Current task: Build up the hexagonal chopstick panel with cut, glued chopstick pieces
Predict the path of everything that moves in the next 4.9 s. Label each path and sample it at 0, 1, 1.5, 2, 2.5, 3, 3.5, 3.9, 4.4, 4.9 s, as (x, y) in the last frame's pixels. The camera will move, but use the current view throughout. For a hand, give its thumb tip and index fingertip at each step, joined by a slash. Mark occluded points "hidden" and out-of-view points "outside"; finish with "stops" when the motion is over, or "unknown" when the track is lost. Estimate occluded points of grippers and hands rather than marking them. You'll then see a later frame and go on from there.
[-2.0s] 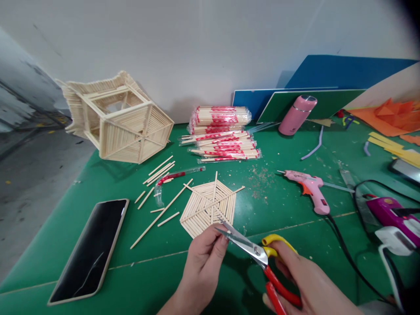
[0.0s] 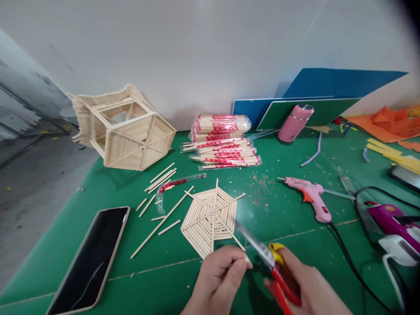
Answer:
red and yellow scissors: (270, 260) (268, 196) stops
pink hot glue gun: (310, 192) (309, 193) (295, 195) (279, 197) (265, 241) (255, 241) (253, 240) stops
short cut chopstick piece: (247, 262) (216, 275) (240, 273) (233, 267) (238, 275) stops
left hand: (244, 259)/(251, 271) (213, 281)/(224, 277) (236, 277)/(239, 275) (234, 266)/(235, 273) (233, 278)/(235, 277) stops
right hand: (268, 276)/(267, 259) (318, 207)/(323, 196) unknown

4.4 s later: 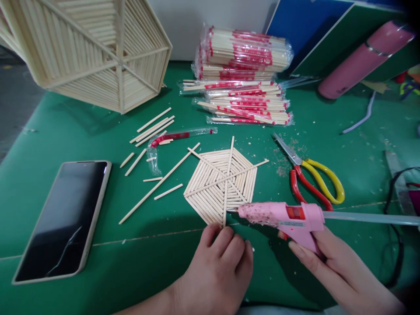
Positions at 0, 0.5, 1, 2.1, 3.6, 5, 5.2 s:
pink hot glue gun: (291, 219) (290, 220) (290, 220) (296, 222) (301, 223) (310, 221) (304, 221)
right hand: (294, 251)/(283, 230) (293, 253)/(281, 230) (292, 252)/(282, 234) (296, 252)/(288, 234) (304, 254)/(292, 232) (315, 253)/(309, 246) (310, 252)/(304, 247)

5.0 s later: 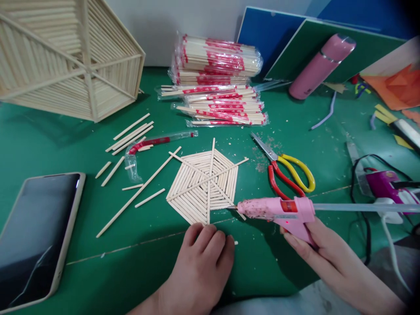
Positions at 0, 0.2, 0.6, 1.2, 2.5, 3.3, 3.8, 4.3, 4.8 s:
pink hot glue gun: (285, 212) (280, 212) (284, 213) (279, 212) (290, 211) (292, 211) (290, 211) (293, 215) (293, 221)
right hand: (290, 240)/(285, 234) (286, 240)/(281, 236) (289, 239)/(285, 237) (284, 240)/(280, 235) (294, 240)/(287, 232) (295, 241)/(290, 233) (295, 240)/(292, 237) (297, 244)/(295, 241) (298, 251)/(292, 240)

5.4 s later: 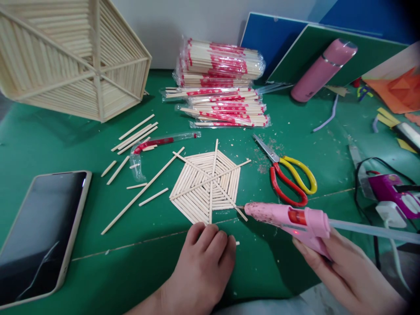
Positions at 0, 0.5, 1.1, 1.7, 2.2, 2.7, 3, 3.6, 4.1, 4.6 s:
pink hot glue gun: (295, 221) (292, 211) (342, 160) (318, 158) stops
short cut chopstick piece: (237, 243) (237, 243) (239, 244) (234, 237) (229, 240) (223, 227) (221, 211) (218, 208) stops
left hand: (231, 247)/(235, 244) (232, 248)/(236, 244) (235, 248)/(238, 246) (230, 242)/(229, 246) (225, 248)/(228, 249) (217, 234)/(221, 234) (209, 227)/(217, 216) (201, 224)/(212, 213) (201, 222)/(213, 213) (207, 223)/(216, 218)
right hand: (301, 255)/(290, 236) (294, 239)/(287, 232) (332, 178)/(326, 173) (294, 206)/(289, 198) (241, 240)/(234, 241) (235, 229)/(228, 227) (236, 213)/(230, 213) (233, 208)/(226, 208) (233, 210)/(225, 210) (233, 210)/(225, 213)

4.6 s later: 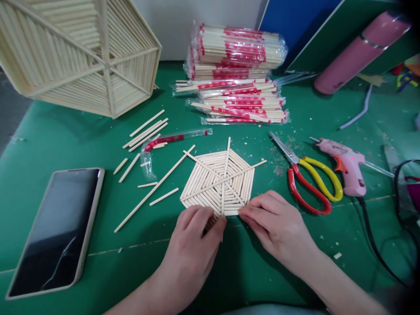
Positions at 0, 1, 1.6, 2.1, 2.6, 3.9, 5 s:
left hand: (219, 228)/(228, 222) (223, 230)/(237, 218) (222, 229)/(234, 218) (224, 229)/(235, 218) (225, 230)/(235, 220) (226, 230)/(227, 223) (224, 233)/(228, 227)
right hand: (247, 216)/(238, 217) (259, 214)/(252, 211) (255, 212)/(250, 212) (254, 212)/(250, 214) (254, 213)/(251, 217) (258, 214)/(254, 218) (244, 217)/(238, 219)

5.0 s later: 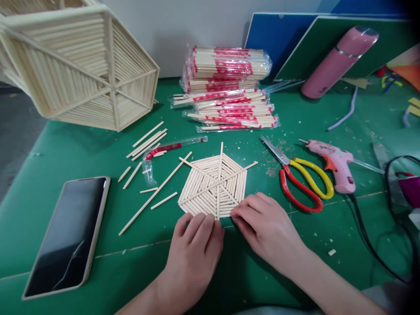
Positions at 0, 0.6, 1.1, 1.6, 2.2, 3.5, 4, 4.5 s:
short cut chopstick piece: (226, 215) (224, 216) (224, 216) (232, 214) (232, 212) (233, 211) (236, 210) (239, 210)
left hand: (219, 232)/(223, 226) (219, 231)/(222, 226) (219, 231)/(224, 222) (220, 230)/(226, 219) (220, 230)/(225, 219) (218, 229)/(226, 218) (219, 222)/(234, 207) (221, 223)/(234, 208)
right hand: (238, 216)/(233, 219) (237, 215)/(233, 217) (237, 215)/(232, 217) (250, 214)/(245, 214) (248, 212)/(246, 217) (249, 212)/(248, 216) (248, 211)/(250, 217) (246, 209)/(250, 216)

